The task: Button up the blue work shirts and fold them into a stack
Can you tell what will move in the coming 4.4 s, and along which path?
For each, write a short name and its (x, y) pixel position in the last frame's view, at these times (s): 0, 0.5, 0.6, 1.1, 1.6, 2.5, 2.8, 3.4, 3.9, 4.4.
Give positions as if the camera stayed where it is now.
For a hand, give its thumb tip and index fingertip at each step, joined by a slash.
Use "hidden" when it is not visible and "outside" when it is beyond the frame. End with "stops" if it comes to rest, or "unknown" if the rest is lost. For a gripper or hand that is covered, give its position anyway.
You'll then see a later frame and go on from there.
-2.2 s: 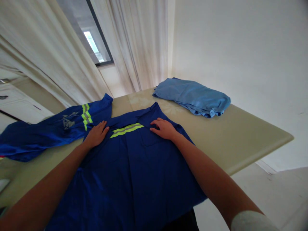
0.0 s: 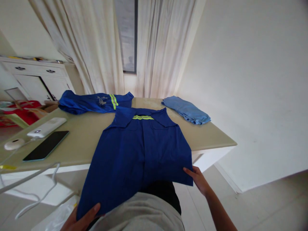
blue work shirt with reflective stripe, folded: (142, 149) (144, 132) (146, 121) (143, 128) (140, 146) (138, 148) (138, 147) (139, 146) (139, 145) (147, 149)
right hand: (186, 169)/(185, 172) (194, 112)/(187, 116) (184, 105)/(177, 110) (181, 132)/(184, 132) (178, 126)/(181, 123) (150, 123)/(150, 123) (148, 124)/(149, 124) (151, 121)/(153, 122) (156, 118)/(158, 120) (177, 136)/(177, 133)

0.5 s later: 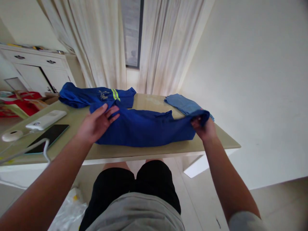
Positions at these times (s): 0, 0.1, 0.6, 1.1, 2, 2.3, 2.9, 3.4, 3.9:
blue work shirt with reflective stripe, folded: (147, 128) (148, 117) (145, 124) (141, 142) (140, 143) (139, 143) (140, 142) (141, 141) (148, 145)
left hand: (106, 106)/(112, 105) (114, 97)/(118, 98) (105, 134)/(100, 130) (102, 127)/(99, 126) (135, 119)/(133, 119) (135, 118)/(133, 119) (131, 115)/(126, 119) (127, 114)/(124, 116) (138, 119)/(132, 120)
right hand: (201, 110)/(192, 114) (190, 102)/(181, 107) (184, 131)/(187, 130) (181, 124)/(185, 121) (152, 120)/(153, 119) (150, 120)/(151, 120) (153, 117)/(156, 118) (158, 114)/(161, 117) (179, 134)/(179, 131)

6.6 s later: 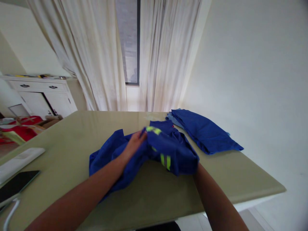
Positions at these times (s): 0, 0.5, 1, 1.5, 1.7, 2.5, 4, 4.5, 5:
blue work shirt with reflective stripe and logo: (109, 141) (120, 153) (129, 166) (119, 142) (118, 139) (146, 161) (138, 140) (133, 138) (128, 170)

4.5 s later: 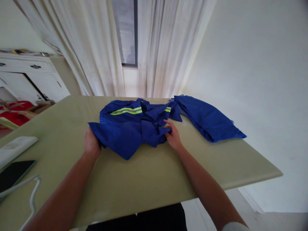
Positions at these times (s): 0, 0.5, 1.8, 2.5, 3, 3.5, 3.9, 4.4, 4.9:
blue work shirt with reflective stripe and logo: (135, 127) (140, 157) (140, 161) (139, 161) (139, 160) (136, 160) (139, 155) (137, 153) (140, 154)
right hand: (165, 131)/(163, 120) (209, 166)/(200, 146) (143, 143)/(143, 132) (143, 143)/(143, 133) (143, 143)/(143, 133) (142, 143)/(142, 133) (156, 134)/(159, 125) (152, 126)/(153, 120) (165, 129)/(167, 123)

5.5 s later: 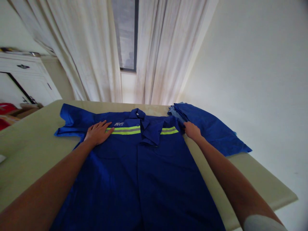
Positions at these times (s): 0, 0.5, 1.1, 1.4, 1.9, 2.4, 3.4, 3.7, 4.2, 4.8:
blue work shirt with reflective stripe and logo: (138, 170) (138, 174) (135, 184) (135, 184) (135, 185) (134, 180) stops
left hand: (113, 128)/(111, 123) (113, 128)/(111, 123) (111, 134)/(109, 126) (109, 133)/(108, 126) (108, 132)/(107, 126) (139, 141)/(141, 143) (140, 143)/(140, 145) (141, 145)/(141, 145) (141, 141)/(139, 142) (141, 141)/(139, 141)
right hand: (188, 127)/(185, 125) (163, 147)/(165, 137) (153, 155)/(152, 147) (152, 132)/(148, 128) (132, 158)/(137, 149) (146, 152)/(140, 148) (142, 155)/(140, 149) (142, 154)/(140, 150) (139, 150)/(137, 150) (138, 149)/(137, 151)

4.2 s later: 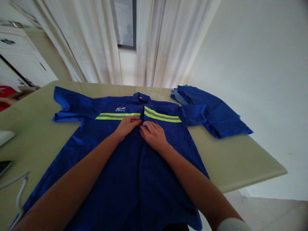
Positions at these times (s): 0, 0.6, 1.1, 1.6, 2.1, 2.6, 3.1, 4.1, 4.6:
blue work shirt with reflective stripe and logo: (139, 154) (139, 153) (140, 152) (140, 144) (140, 143) (140, 141) (140, 141) (135, 136) (134, 137)
left hand: (143, 121)/(141, 122) (144, 121)/(141, 121) (140, 120)/(143, 121) (140, 111)/(142, 110) (144, 110)/(142, 109) (143, 128)/(142, 131) (144, 125)/(142, 129) (140, 118)/(137, 124) (141, 122)/(137, 132)
right hand: (141, 129)/(140, 129) (141, 128)/(140, 130) (142, 128)/(145, 127) (142, 115)/(143, 115) (146, 135)/(142, 133) (141, 137)/(142, 134) (143, 131)/(143, 132) (133, 143)/(139, 140) (139, 150)/(142, 142)

